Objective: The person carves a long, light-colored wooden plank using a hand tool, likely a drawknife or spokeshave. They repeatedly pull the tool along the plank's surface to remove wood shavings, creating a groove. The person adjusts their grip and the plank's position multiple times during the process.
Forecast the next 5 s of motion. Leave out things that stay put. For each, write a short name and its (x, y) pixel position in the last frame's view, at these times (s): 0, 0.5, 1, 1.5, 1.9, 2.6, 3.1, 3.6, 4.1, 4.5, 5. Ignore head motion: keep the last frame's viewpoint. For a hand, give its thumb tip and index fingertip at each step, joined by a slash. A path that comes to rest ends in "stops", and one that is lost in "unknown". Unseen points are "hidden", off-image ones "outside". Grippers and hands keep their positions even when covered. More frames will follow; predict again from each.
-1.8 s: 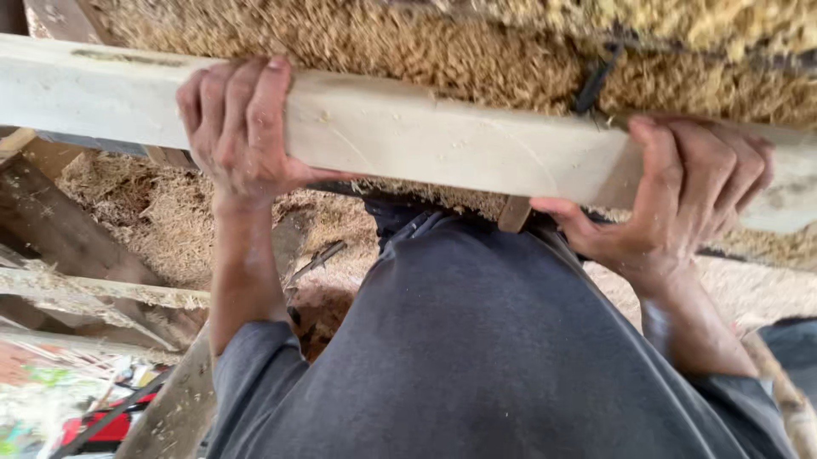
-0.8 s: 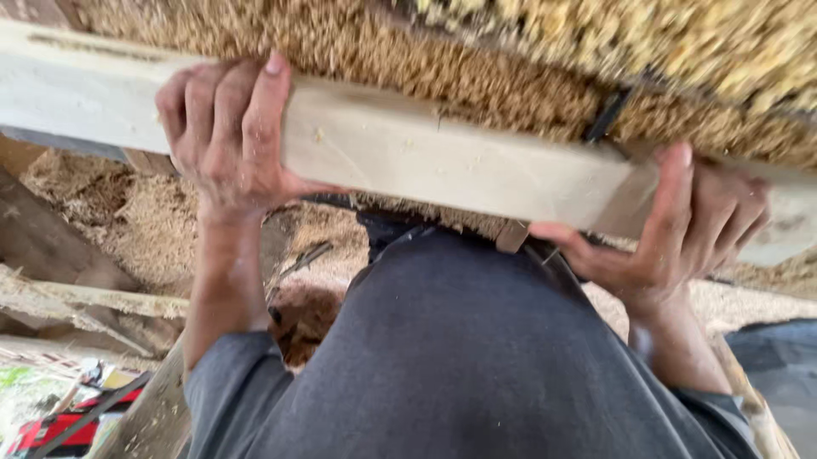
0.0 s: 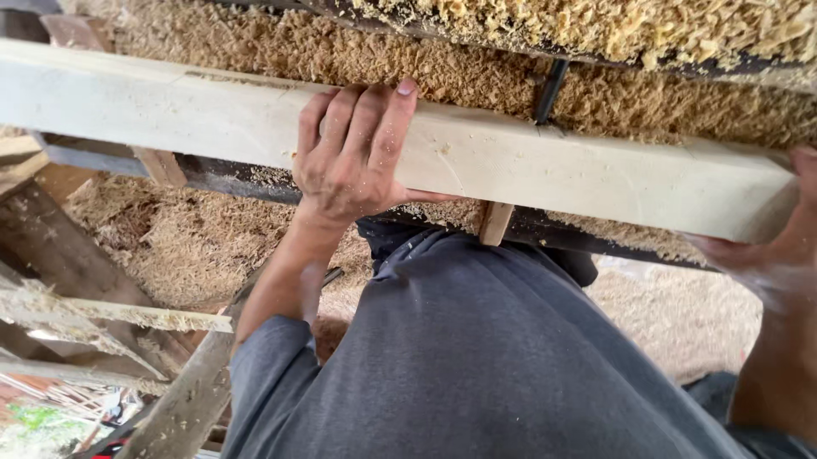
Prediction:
long pale wooden plank with slots: (411, 149) (299, 122) (352, 158) (360, 97) (356, 168) (333, 164) (327, 156) (328, 157) (333, 151) (331, 160) (335, 165)
left hand: (451, 194)/(401, 87) (353, 160)/(272, 46) (466, 207)/(386, 29) unknown
right hand: (666, 218)/(780, 152) (599, 195)/(679, 136) unknown

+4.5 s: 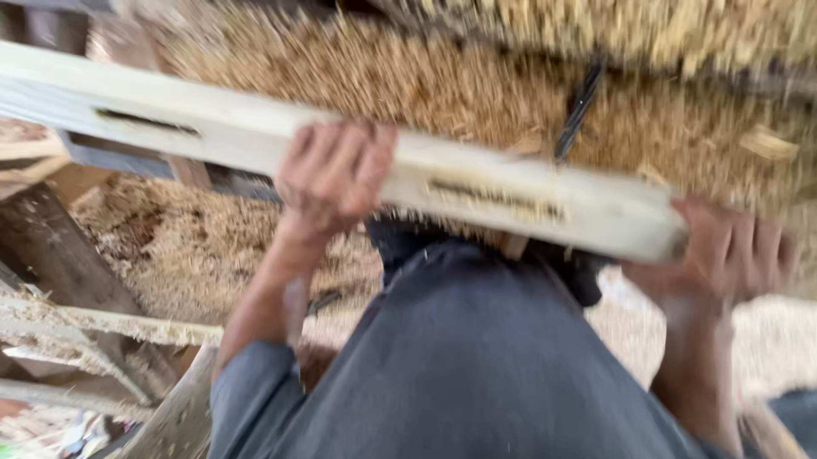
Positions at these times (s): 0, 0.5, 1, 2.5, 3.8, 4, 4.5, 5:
long pale wooden plank with slots: (357, 166) (363, 170) (363, 170) (368, 179) (376, 190) (370, 182) (382, 186) (383, 190)
left hand: (402, 131)/(385, 112) (384, 144)/(388, 123) (386, 144)/(388, 125) (392, 142)/(393, 124) (400, 151)/(401, 130) (392, 146)/(388, 120) (409, 158)/(409, 139) (412, 154)/(415, 134)
right hand: (630, 228)/(700, 199) (622, 241)/(698, 220) (628, 260)/(700, 222) (653, 260)/(720, 207) (662, 282)/(723, 235) (666, 275)/(716, 238) (655, 269)/(713, 228) (653, 279)/(714, 235)

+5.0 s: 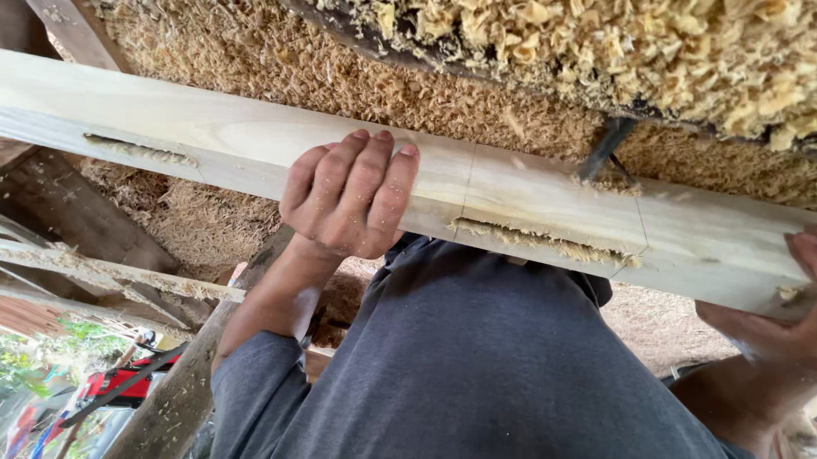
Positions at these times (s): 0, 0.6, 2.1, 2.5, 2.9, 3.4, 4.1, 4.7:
long pale wooden plank with slots: (380, 179) (383, 162) (399, 172) (404, 185) (403, 178) (401, 167) (412, 184) (410, 170)
left hand: (400, 163)/(405, 139) (416, 153)/(401, 120) (424, 165)/(420, 136) (416, 164)/(427, 141) (422, 168)/(428, 139) (434, 155)/(418, 115) (431, 176)/(437, 147) (444, 159)/(429, 117)
right hand: (680, 282)/(766, 247) (691, 272)/(782, 229) (704, 272)/(802, 209) unknown

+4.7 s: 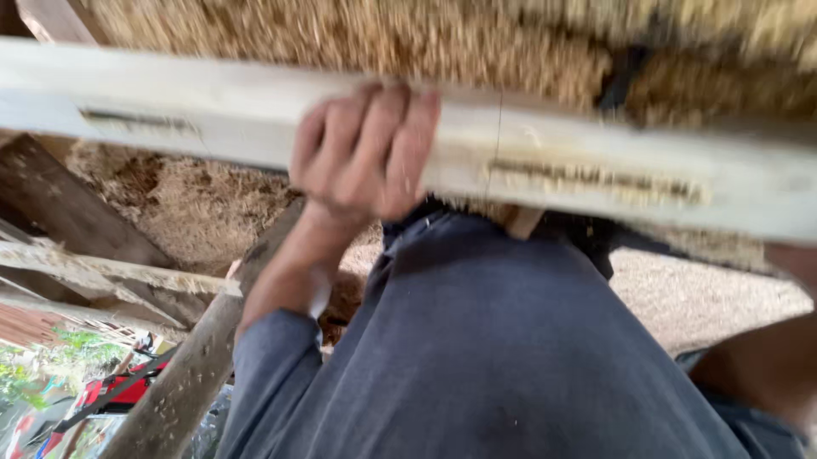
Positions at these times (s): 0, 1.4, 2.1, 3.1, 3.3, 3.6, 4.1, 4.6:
long pale wooden plank with slots: (402, 136) (420, 141) (421, 156) (434, 164) (431, 164) (433, 153) (441, 139) (443, 164)
left hand: (437, 123)/(420, 79) (450, 124)/(438, 84) (445, 142)/(455, 118) (457, 145)/(458, 123) (453, 149)/(465, 121) (456, 140)/(472, 116) (471, 122)/(463, 88) (472, 148)/(478, 123)

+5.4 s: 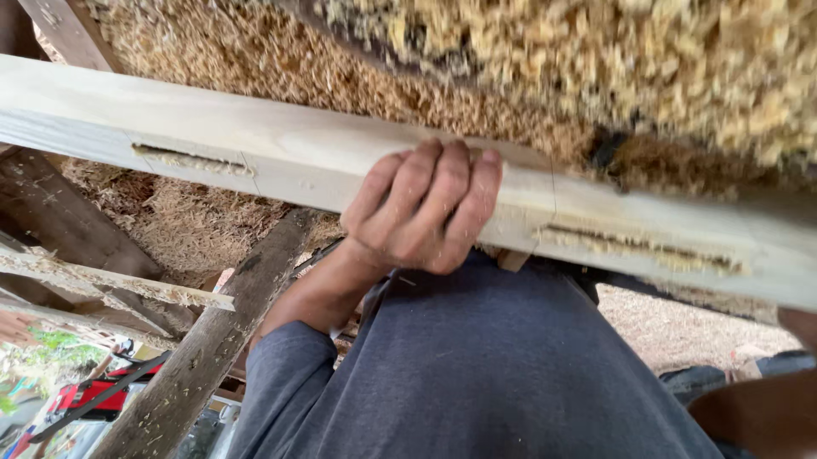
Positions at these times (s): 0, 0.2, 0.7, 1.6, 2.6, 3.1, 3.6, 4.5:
long pale wooden plank with slots: (449, 187) (455, 183) (456, 204) (469, 193) (477, 212) (492, 188) (478, 186) (470, 191)
left hand: (486, 181)/(483, 150) (477, 165)/(486, 136) (405, 173)/(413, 154) (434, 194)/(410, 149) (421, 197)/(434, 170) (450, 188)/(429, 147) (425, 172)/(428, 138) (430, 172)/(425, 135)

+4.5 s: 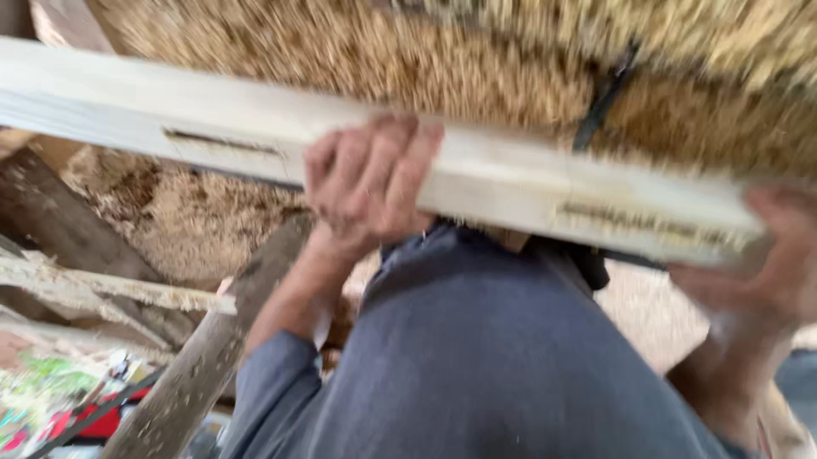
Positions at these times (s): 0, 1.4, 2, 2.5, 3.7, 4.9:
long pale wooden plank with slots: (472, 173) (449, 139) (427, 113) (406, 114) (372, 129) (461, 136)
left hand: (433, 151)/(427, 113) (432, 141)/(417, 79) (429, 110)/(403, 43) (417, 148)/(384, 75) (370, 133)/(352, 100) (438, 123)/(447, 96)
right hand: (690, 225)/(792, 181) (717, 168)/(809, 146) (723, 118)/(811, 88) (644, 151)/(711, 119) (514, 183)/(571, 145) (602, 182)/(657, 141)

